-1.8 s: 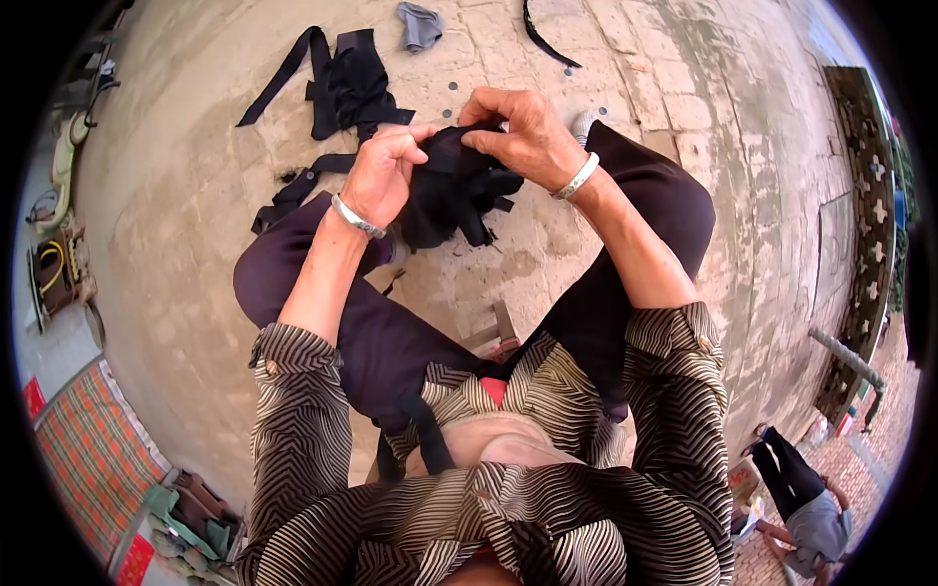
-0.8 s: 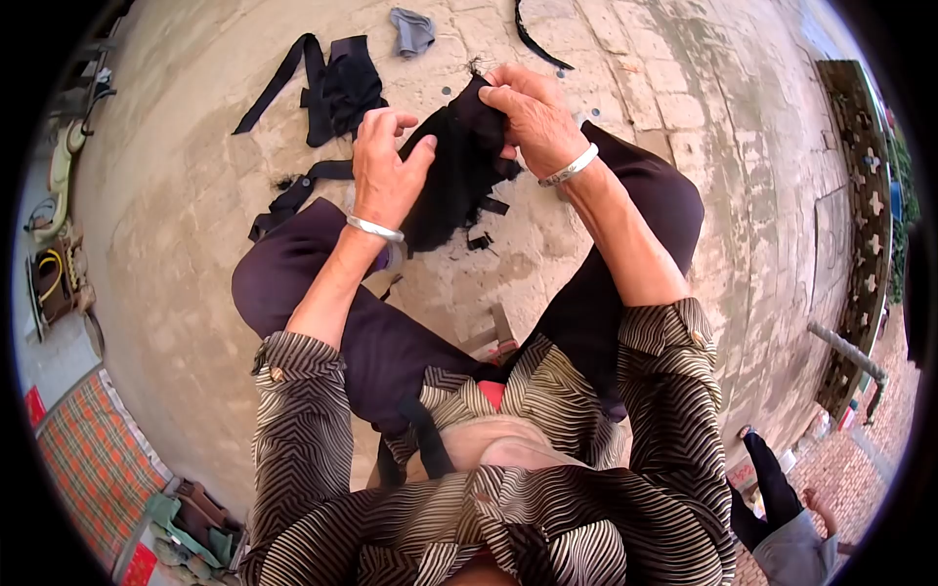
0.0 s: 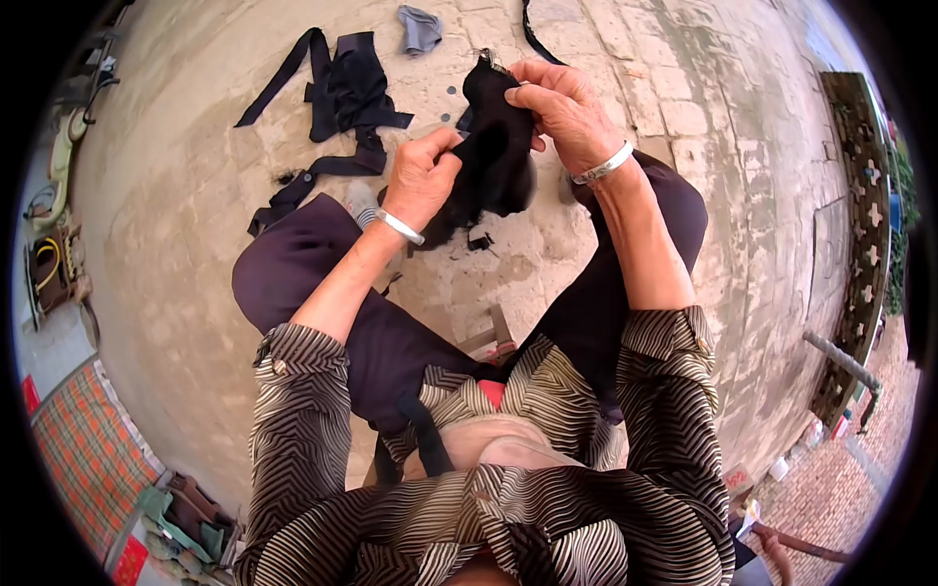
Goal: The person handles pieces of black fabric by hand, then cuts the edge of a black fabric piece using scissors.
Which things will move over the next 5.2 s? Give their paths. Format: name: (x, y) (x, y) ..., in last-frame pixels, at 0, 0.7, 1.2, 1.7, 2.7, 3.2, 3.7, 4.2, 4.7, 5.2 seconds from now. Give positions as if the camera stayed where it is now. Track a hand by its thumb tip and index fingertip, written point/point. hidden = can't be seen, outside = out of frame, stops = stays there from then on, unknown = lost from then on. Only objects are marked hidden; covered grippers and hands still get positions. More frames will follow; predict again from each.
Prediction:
black fabric panel with frayed edges: (495, 125) (502, 129) (511, 167) (496, 168) (465, 149) (467, 159) (459, 151) (464, 151) (460, 144) (461, 161)
crumpled black garment: (462, 198) (472, 205) (478, 221) (471, 218) (448, 216) (382, 190) (435, 219) (439, 216) (430, 224) (364, 209)
left hand: (450, 156)/(457, 149) (460, 152)/(455, 140) (458, 153)/(458, 153) (455, 161)/(469, 151) (420, 139)/(419, 117) (453, 163)/(423, 135) (418, 154)/(416, 133) (433, 152)/(424, 144) (431, 162)/(426, 140) (439, 182)/(448, 156)
right hand: (508, 92)/(500, 84) (518, 98)/(515, 101) (476, 171)/(473, 115) (498, 143)/(503, 139) (458, 104)/(443, 111) (450, 102)/(446, 128) (459, 86)/(458, 118) (456, 85)/(455, 117) (458, 88)/(447, 117) (447, 95)/(471, 107)

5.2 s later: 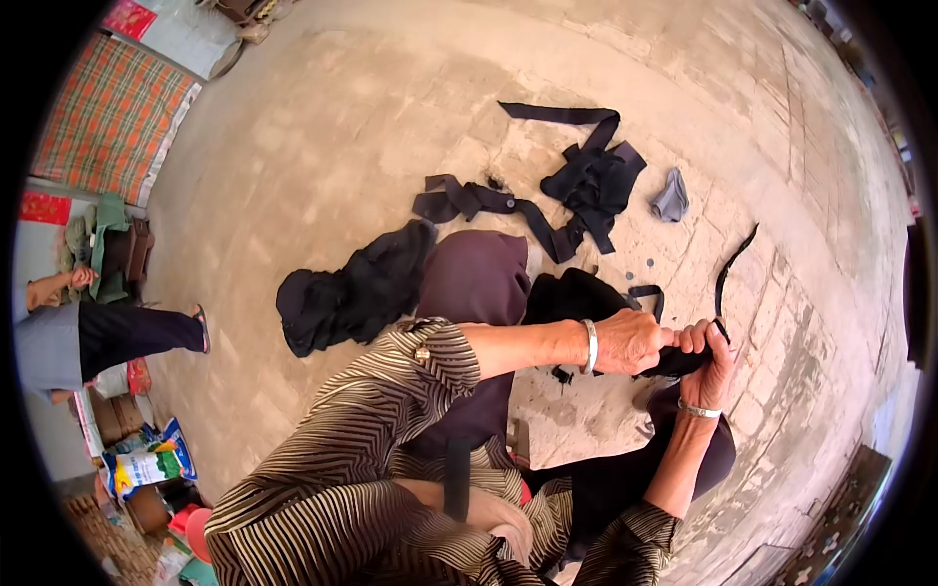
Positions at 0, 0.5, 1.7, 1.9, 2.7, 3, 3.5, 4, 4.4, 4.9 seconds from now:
black fabric panel with frayed edges: (679, 359) (674, 362) (672, 371) (686, 374) (779, 408) (781, 380) (735, 344) (728, 348) (759, 353) (792, 536)
crumpled black garment: (575, 300) (571, 299) (599, 307) (628, 326) (616, 358) (610, 358) (610, 358) (610, 358) (610, 358) hidden
left hand: (653, 353)/(670, 345) (651, 357)/(652, 353) (654, 366)/(649, 364) (637, 362)/(640, 362) (612, 345)/(612, 338) (683, 353)/(691, 341) (713, 333)/(738, 297) (676, 355)/(666, 342) (744, 325)/(732, 318) (806, 438)/(807, 430)
right hand: (715, 325)/(714, 342) (707, 322)/(712, 338) (704, 322)/(715, 342) (748, 331)/(753, 353) (832, 375)/(827, 374) (828, 377)/(819, 375) (764, 349)/(762, 355) (770, 331)/(769, 325) (826, 361)/(824, 358) unknown

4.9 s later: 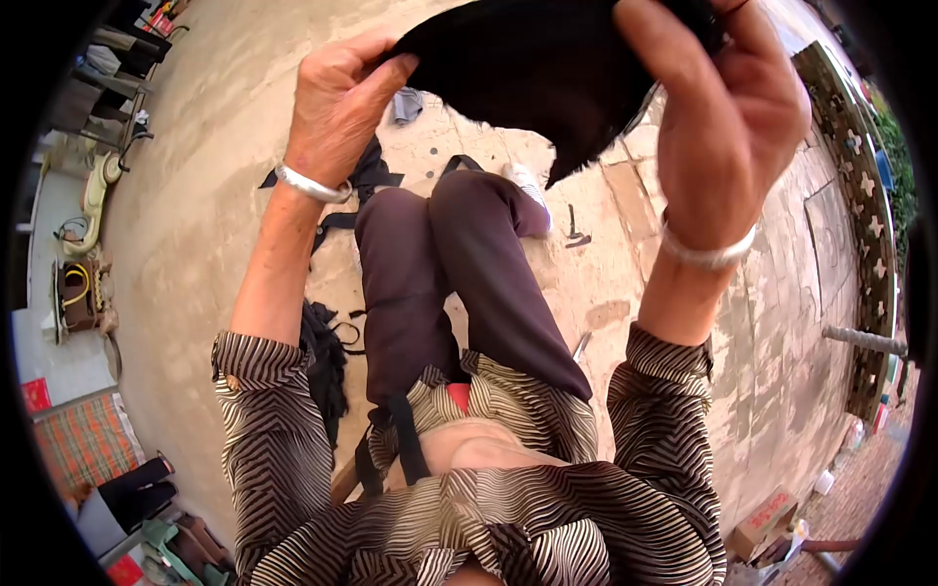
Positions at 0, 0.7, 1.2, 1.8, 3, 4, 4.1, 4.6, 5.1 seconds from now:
black fabric panel with frayed edges: (535, 70) (435, 247) (437, 250) (438, 246) (474, 254) (466, 252) (462, 255) (446, 256) (439, 255)
left hand: (410, 60)/(415, 57) (349, 226)/(359, 229) (365, 247)/(357, 239) (269, 225)/(286, 207) (416, 293)/(449, 302) (405, 279)/(419, 263) (406, 281)/(418, 264) (444, 271)/(463, 266) (464, 315)/(475, 316)
right hand: (629, 6)/(627, 4) (529, 247)/(526, 244) (515, 247)/(520, 247) (600, 226)/(592, 233) (603, 257)/(602, 250) (618, 252)/(614, 256) (615, 258)/(612, 262) (605, 270)/(604, 272) (590, 330)/(589, 329)

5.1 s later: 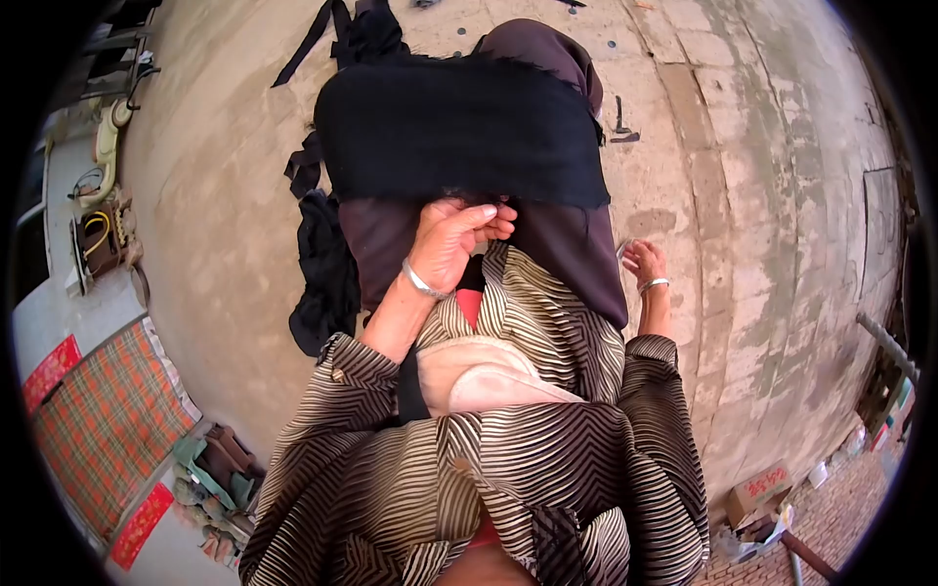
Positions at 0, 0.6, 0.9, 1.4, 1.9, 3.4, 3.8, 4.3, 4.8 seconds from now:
black fabric panel with frayed edges: (457, 132) (475, 141) (468, 145) (473, 150) (474, 154) (456, 154) (465, 150) (448, 149) (448, 149)
scissors with red and yellow handles: (623, 251) (627, 253) (624, 246) (619, 249) (615, 244) hidden (642, 201) (692, 247) (455, 303)
left hand: (486, 206)/(501, 207) (424, 166)/(468, 150) (445, 149)/(466, 141) (462, 211)/(476, 194) (461, 177)/(473, 170) (453, 164)/(480, 162) (491, 184)/(502, 207) (451, 252)/(466, 240) (496, 320)/(498, 262)
right hand: (633, 240)/(632, 239) (591, 270)/(594, 273) (594, 266)/(597, 272) (590, 281)/(589, 285) (594, 280)/(599, 286) (613, 273)/(620, 276) (644, 243)/(651, 240) (755, 262)/(757, 248) (658, 272)/(654, 239)

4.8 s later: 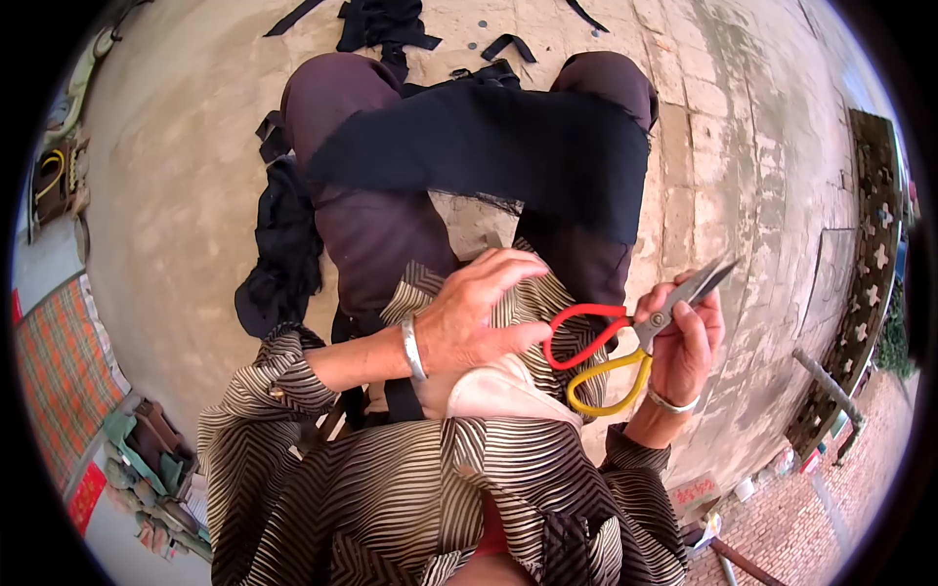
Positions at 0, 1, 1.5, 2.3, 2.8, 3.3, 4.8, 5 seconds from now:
black fabric panel with frayed edges: (491, 146) (491, 146) (576, 161) (494, 125) (476, 134) (477, 139) (453, 144) (455, 147)
scissors with red and yellow handles: (642, 331) (631, 311) (697, 276) (644, 250) (660, 261) (618, 286) (573, 252) (572, 253)
left hand: (537, 330)/(543, 273) (613, 299)/(606, 277) (514, 130)/(549, 166) (335, 102)/(342, 108) (433, 225)/(446, 226) (480, 187)/(506, 209) (486, 217)/(500, 231) (485, 218)/(499, 233)
right hand: (684, 304)/(682, 276) (594, 357)/(594, 330) (652, 303)/(655, 294) (615, 276)/(621, 266) (635, 299)/(635, 286) (612, 343)/(641, 296) (570, 287)/(609, 278) (569, 288)/(610, 280)

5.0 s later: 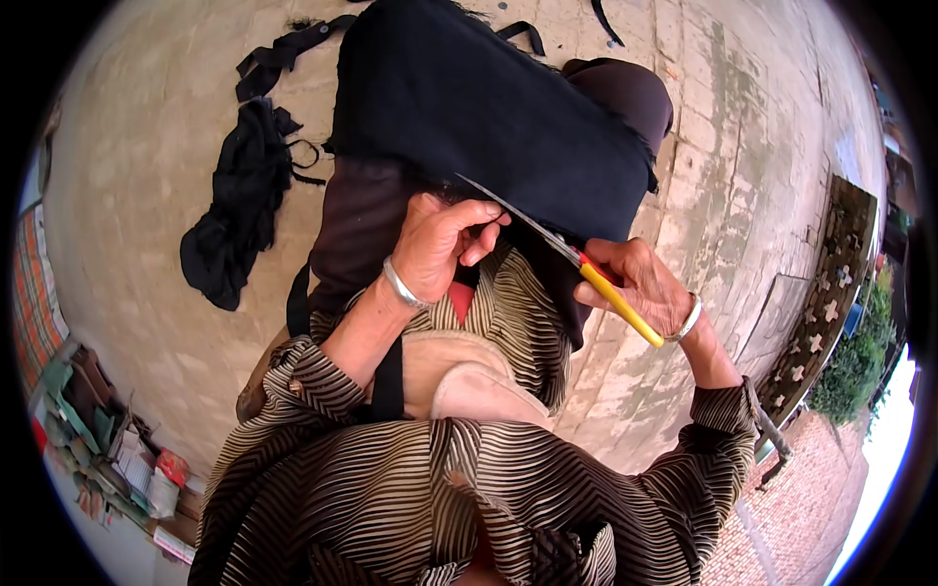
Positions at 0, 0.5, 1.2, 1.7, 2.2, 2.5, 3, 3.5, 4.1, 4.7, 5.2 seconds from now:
black fabric panel with frayed edges: (487, 125) (482, 123) (472, 119) (479, 119) (472, 120) (466, 121) (468, 118) (467, 119) (456, 119) (438, 117) (429, 117)
scissors with red and yellow handles: (572, 258) (571, 256) (556, 247) (558, 246) (552, 245) (542, 242) (544, 243) (534, 238) (524, 235) (515, 230) (504, 219)
left hand: (493, 205)/(503, 223) (488, 207)/(500, 224) (485, 206)/(495, 225) (457, 185)/(480, 223) (466, 191)/(475, 205) (467, 194)/(475, 206) (461, 193)/(469, 205) (461, 196)/(470, 207) (453, 198)/(463, 208) (451, 197)/(460, 210) (451, 199)/(461, 218)
right hand: (567, 293)/(601, 290) (570, 320)/(601, 285) (545, 294)/(590, 282) (551, 286)/(586, 285) (550, 303)/(583, 281) (533, 300)/(576, 277) (532, 285)/(579, 269) (526, 295)/(564, 268) (514, 292)/(559, 267) (498, 273)/(550, 260) (489, 279)/(539, 247)

